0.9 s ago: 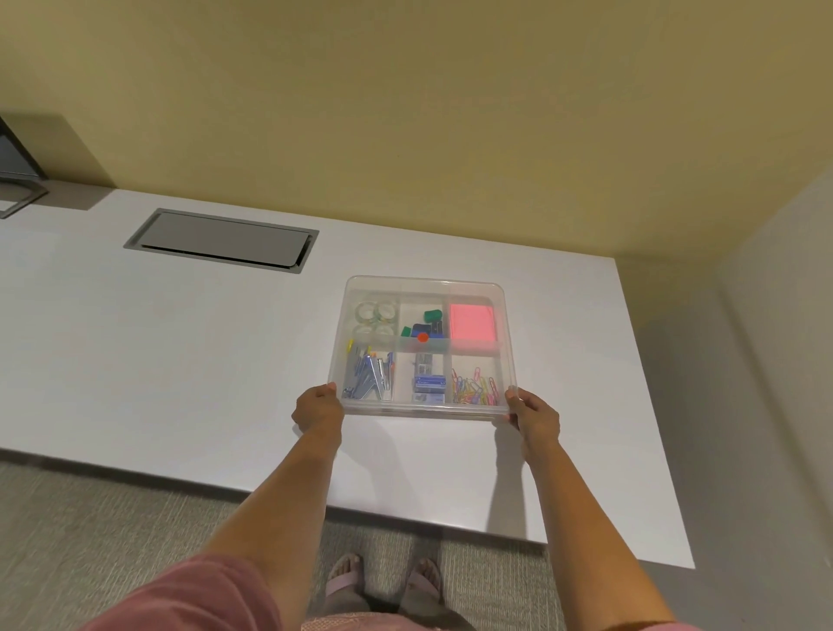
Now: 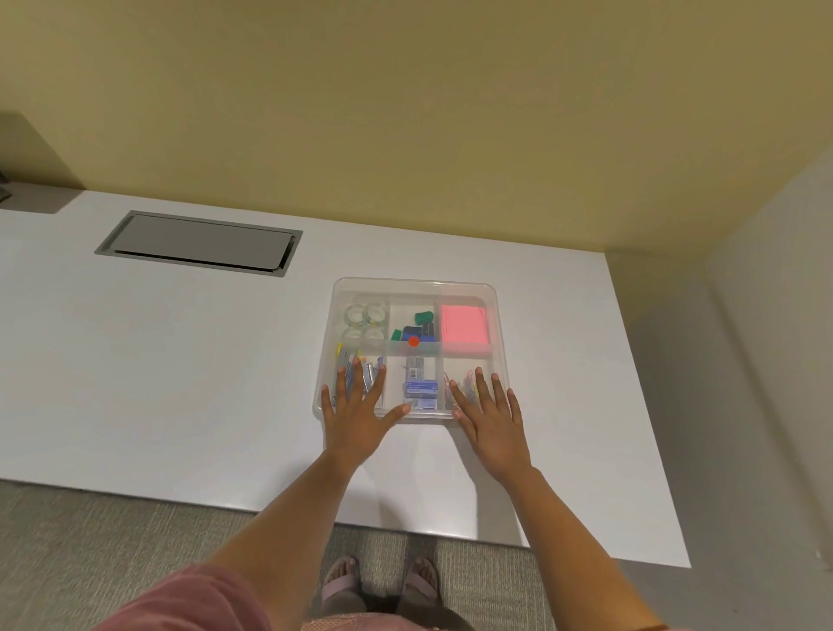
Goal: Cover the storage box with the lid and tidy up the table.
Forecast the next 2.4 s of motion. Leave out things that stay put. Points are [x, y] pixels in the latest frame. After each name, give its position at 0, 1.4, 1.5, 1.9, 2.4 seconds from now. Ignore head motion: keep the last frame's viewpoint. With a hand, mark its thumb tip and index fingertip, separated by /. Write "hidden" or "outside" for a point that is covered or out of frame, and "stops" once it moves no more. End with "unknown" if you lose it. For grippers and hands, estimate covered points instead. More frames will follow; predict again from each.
left hand: [405, 402]/[377, 365] [338, 295]/[331, 305] [330, 285]/[335, 305] [337, 281]/[344, 295] [341, 275]/[336, 285]
right hand: [459, 411]/[460, 377] [495, 297]/[488, 314] [496, 287]/[485, 310] [485, 284]/[488, 304] [492, 289]/[484, 295]

